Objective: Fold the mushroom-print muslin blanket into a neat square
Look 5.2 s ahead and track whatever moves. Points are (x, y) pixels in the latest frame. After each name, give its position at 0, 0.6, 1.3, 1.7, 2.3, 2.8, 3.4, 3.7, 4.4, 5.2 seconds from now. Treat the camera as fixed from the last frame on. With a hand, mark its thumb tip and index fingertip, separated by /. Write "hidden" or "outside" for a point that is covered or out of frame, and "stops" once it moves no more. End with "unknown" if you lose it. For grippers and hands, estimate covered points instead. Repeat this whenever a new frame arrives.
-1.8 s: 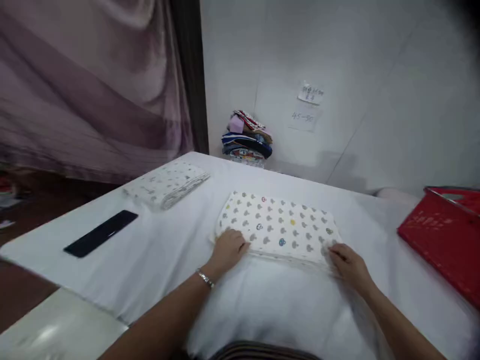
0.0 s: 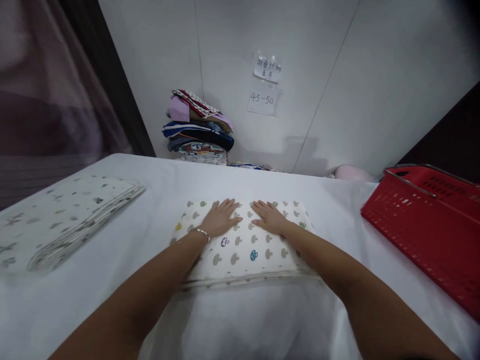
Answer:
left hand: (241, 220)/(240, 206) (212, 236)/(210, 218) (216, 233)/(213, 215) (230, 272)/(229, 264) (239, 277)/(239, 275) (239, 279)/(239, 274) (241, 283)/(243, 276) (245, 280)/(245, 275) (246, 280)/(246, 284) (245, 280)/(251, 278)

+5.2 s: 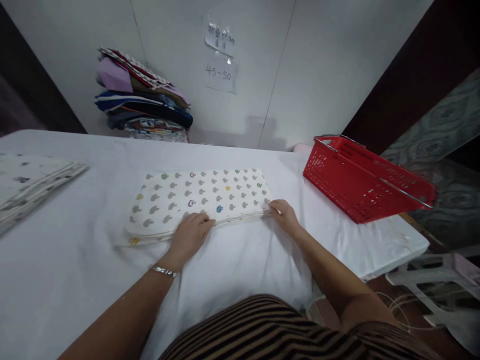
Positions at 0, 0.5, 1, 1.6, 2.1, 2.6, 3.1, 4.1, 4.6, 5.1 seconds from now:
right hand: (271, 209)/(266, 208) (275, 211)/(272, 207) (277, 211)/(274, 210) (281, 209)/(279, 205) (277, 211)/(277, 215) (276, 211)/(274, 210) (279, 212)/(275, 212) (274, 211)/(268, 210) (274, 210)/(269, 213) (270, 213)/(267, 213)

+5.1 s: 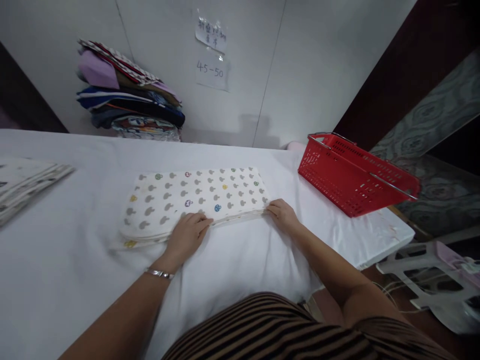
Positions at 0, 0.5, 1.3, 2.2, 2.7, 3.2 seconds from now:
white mushroom-print muslin blanket: (203, 197) (202, 197) (202, 198) (202, 205) (196, 207) (197, 201)
left hand: (207, 225)/(213, 222) (207, 225)/(213, 223) (206, 228)/(212, 225) (146, 238)/(150, 244) (118, 239)/(123, 243) (124, 236)/(126, 239)
right hand: (267, 211)/(264, 210) (263, 210)/(260, 211) (268, 213)/(263, 210) (235, 226)/(228, 215) (189, 233)/(181, 222) (161, 236)/(152, 227)

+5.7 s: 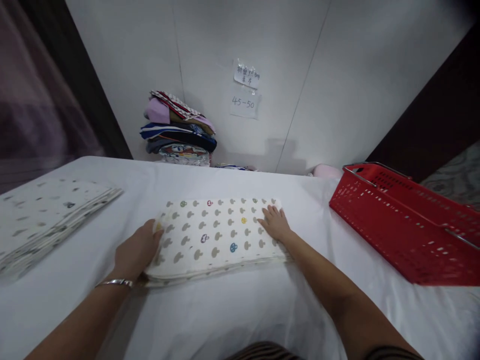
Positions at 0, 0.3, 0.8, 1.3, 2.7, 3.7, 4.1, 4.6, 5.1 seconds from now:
right hand: (261, 220)/(264, 209) (260, 207)/(265, 198) (266, 209)/(270, 200) (281, 243)/(276, 234) (262, 260)/(258, 260) stops

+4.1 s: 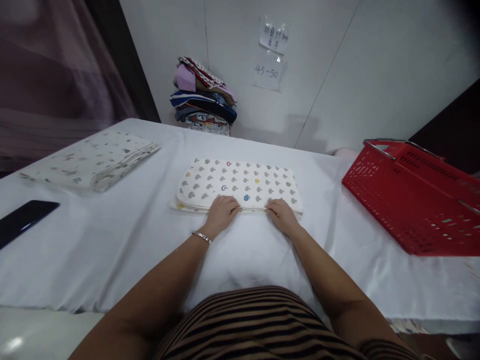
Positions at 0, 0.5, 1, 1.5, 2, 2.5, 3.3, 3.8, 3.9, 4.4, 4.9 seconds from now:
right hand: (268, 209)/(264, 210) (268, 208)/(265, 211) (267, 208)/(265, 212) (273, 208)/(268, 208) (292, 210)/(287, 209) (287, 208)/(284, 209) (288, 210)/(285, 212) (288, 209)/(285, 212) (288, 209)/(284, 212) (290, 210)/(286, 209) (288, 214)/(285, 212)

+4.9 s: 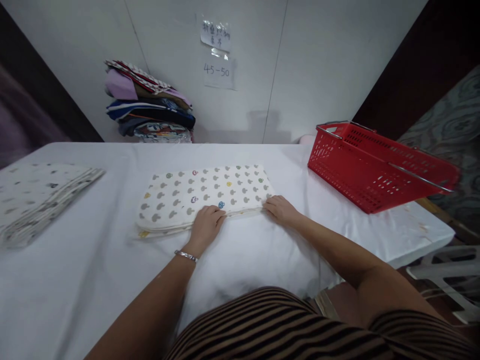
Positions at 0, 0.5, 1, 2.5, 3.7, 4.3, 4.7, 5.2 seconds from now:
left hand: (224, 216)/(227, 216) (224, 216)/(227, 216) (224, 216)/(226, 215) (248, 209)/(247, 210) (255, 207)/(256, 212) (255, 205)/(257, 208) (255, 205)/(256, 208) (252, 210)/(254, 209)

